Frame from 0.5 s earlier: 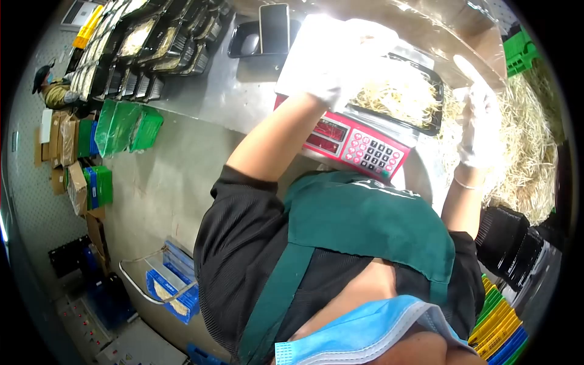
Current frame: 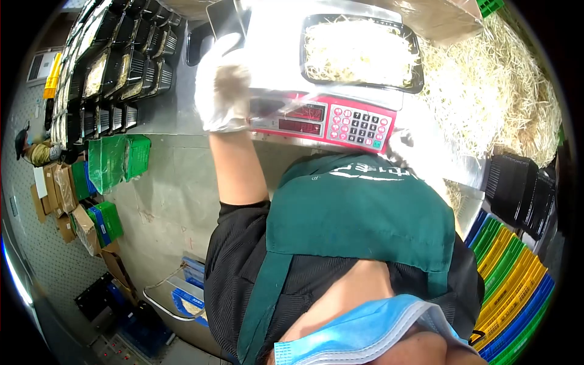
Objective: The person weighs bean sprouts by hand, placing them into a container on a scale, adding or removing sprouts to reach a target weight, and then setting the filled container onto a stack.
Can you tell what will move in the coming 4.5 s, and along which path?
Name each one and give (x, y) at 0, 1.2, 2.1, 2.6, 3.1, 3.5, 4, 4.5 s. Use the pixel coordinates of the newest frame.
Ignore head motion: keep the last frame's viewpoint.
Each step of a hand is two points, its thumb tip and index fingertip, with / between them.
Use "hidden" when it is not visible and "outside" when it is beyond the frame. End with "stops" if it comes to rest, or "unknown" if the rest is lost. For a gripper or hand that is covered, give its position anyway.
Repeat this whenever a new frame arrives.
black plastic tray of bean sprouts: (361, 53) (176, 98) (195, 88) (196, 87) (188, 94) (195, 86) stops
left hand: (221, 59)/(227, 42) (153, 124)/(161, 116) (160, 110)/(171, 102) (165, 106)/(175, 102) (161, 113)/(172, 107) (167, 106)/(174, 99) stops
right hand: (393, 140)/(393, 141) (376, 140)/(378, 137) (411, 133)/(409, 124) (403, 138)/(408, 126) (369, 152)/(389, 123) (373, 148)/(387, 132) (409, 138)/(404, 135) (412, 137)/(406, 136)

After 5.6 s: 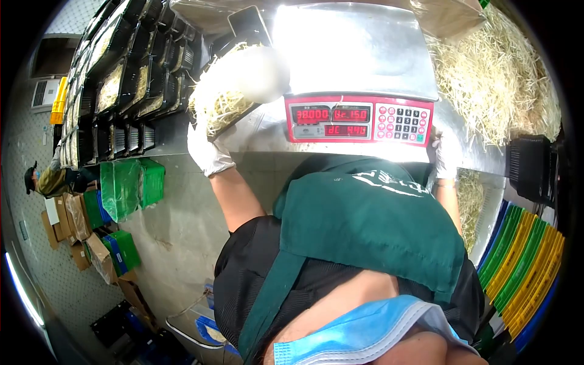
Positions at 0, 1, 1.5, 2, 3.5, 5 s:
black plastic tray of bean sprouts: (234, 89) (248, 82) (351, 37) (361, 39) stops
left hand: (199, 113)/(203, 106) (206, 105)/(216, 100) (301, 30)/(300, 26) (219, 77)/(229, 63) (322, 13)/(321, 14) (267, 114)/(286, 111)
right hand: (442, 132)/(436, 131) (440, 132)/(435, 128) (441, 131)/(436, 133) (443, 131)/(436, 135) (398, 11)/(400, 13) (435, 32)/(427, 12)

